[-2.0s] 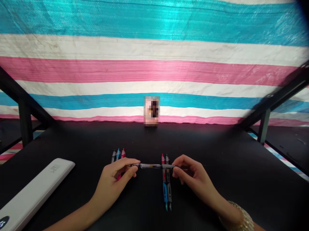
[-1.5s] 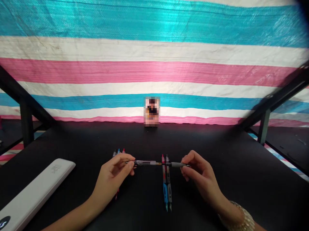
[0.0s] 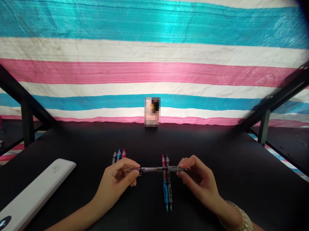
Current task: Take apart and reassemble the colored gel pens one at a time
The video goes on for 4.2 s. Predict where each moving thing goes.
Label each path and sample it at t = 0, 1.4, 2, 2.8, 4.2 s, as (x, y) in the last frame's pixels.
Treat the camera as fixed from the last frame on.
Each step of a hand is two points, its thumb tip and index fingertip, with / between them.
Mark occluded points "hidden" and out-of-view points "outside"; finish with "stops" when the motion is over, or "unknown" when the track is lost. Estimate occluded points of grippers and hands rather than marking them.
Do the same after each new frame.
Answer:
clear gel pen with gray grip: (157, 169) (156, 168) (156, 171) (134, 170) (121, 176)
left hand: (137, 170)/(138, 168) (137, 168)/(138, 167) (136, 170)/(139, 168) (130, 153)/(130, 148) (128, 150)/(126, 146)
right hand: (181, 170)/(184, 171) (176, 171)/(174, 169) (176, 168)/(187, 186) (173, 175)/(167, 180) (172, 174)/(168, 177)

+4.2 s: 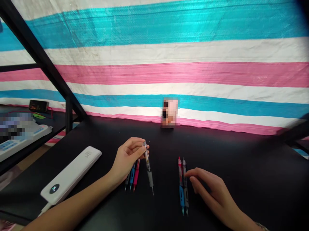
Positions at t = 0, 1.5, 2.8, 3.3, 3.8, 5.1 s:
clear gel pen with gray grip: (149, 168) (141, 171) (146, 151) stops
red gel pen with blue grip: (181, 184) (181, 184) (168, 184) (169, 175) (167, 181) (172, 168)
left hand: (147, 147)/(145, 142) (150, 153)/(151, 148) (169, 187)/(173, 189) (164, 175)/(170, 170) (163, 178)/(164, 191) (157, 167)/(158, 166)
right hand: (190, 177)/(185, 180) (190, 178)/(185, 180) (192, 182)/(185, 182) (189, 180)/(186, 183) (190, 182)/(185, 183) (195, 174)/(195, 182)

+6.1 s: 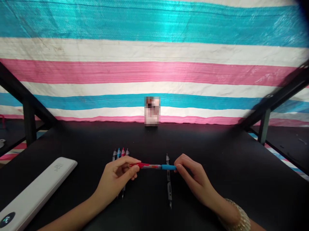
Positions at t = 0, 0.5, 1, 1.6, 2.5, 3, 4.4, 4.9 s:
left hand: (138, 167)/(140, 166) (137, 165)/(139, 164) (137, 165)/(139, 164) (137, 165)/(138, 164) (132, 161)/(133, 162) (131, 161)/(133, 162) (139, 169)/(140, 167) (139, 167)/(140, 166)
right hand: (178, 164)/(178, 175) (175, 164)/(175, 171) (175, 164)/(176, 174) (174, 167)/(178, 168) (191, 164)/(194, 164) (192, 163)/(195, 164) (175, 168)/(174, 162) (176, 168)/(175, 168)

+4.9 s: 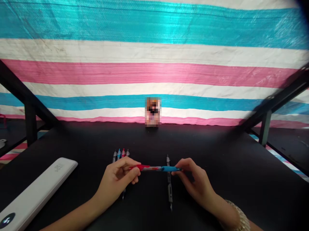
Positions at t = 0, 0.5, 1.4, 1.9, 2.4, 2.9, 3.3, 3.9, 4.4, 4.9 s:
red gel pen with blue grip: (156, 169) (155, 169) (155, 174) (142, 170) (136, 183) (135, 180) (133, 170) (134, 170) (129, 171) (128, 174)
left hand: (140, 169)/(140, 167) (140, 169)/(140, 168) (138, 174)/(143, 170) (135, 159)/(136, 159) (135, 160)/(134, 152) (134, 158)/(133, 151) (134, 151)/(132, 143) (138, 148)/(135, 142) (135, 152)/(135, 144) (131, 154)/(135, 149)
right hand: (177, 170)/(176, 169) (176, 171)/(176, 175) (174, 168)/(183, 190) (173, 174)/(166, 180) (171, 177)/(166, 180) (171, 176)/(168, 179) (172, 168)/(169, 172) (176, 159)/(173, 163) (175, 153)/(171, 155) (164, 130)/(155, 121)

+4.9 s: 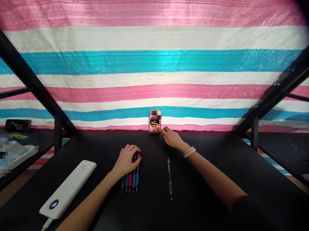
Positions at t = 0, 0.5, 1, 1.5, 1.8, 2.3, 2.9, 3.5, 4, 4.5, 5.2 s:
red gel pen with blue grip: (138, 172) (142, 154) stops
black gel pen with gray grip: (170, 178) (170, 178) (167, 181) (155, 167) (154, 170) (158, 163) (159, 161) (160, 160) (159, 161) (158, 163) (161, 158)
left hand: (139, 157)/(141, 153) (146, 160)/(152, 156) (169, 180)/(170, 183) (156, 168)/(161, 164) (157, 169)/(154, 175) (153, 162)/(155, 162) (151, 158)/(151, 160) (153, 160)/(153, 160) (152, 162)/(152, 162) (151, 162)/(150, 162) (146, 156)/(144, 158)
right hand: (165, 136)/(157, 128) (168, 134)/(165, 122) (174, 153)/(170, 144) (167, 169)/(172, 178) (168, 169)/(170, 178) (174, 162)/(173, 169) (173, 161)/(173, 168) (173, 160)/(174, 166) (173, 159)/(172, 165) (171, 161)/(171, 167) (183, 160)/(185, 161)

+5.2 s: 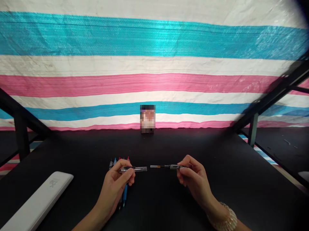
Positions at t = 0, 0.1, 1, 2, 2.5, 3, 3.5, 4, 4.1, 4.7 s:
black gel pen with gray grip: (153, 167) (153, 168) (150, 177) (149, 176) (149, 178) (144, 177) (134, 184) (133, 185) (134, 185) (132, 183)
left hand: (134, 167)/(132, 168) (134, 167)/(132, 169) (141, 174)/(137, 176) (140, 173)/(136, 176) (141, 173)/(138, 175) (137, 168)/(135, 166) (132, 163)/(129, 153) stops
right hand: (179, 169)/(181, 169) (179, 169)/(181, 169) (169, 178)/(170, 187) (168, 178)/(168, 181) (167, 183)/(172, 194) (159, 191)/(160, 194) (167, 185)/(160, 183) (166, 184)/(160, 183) stops

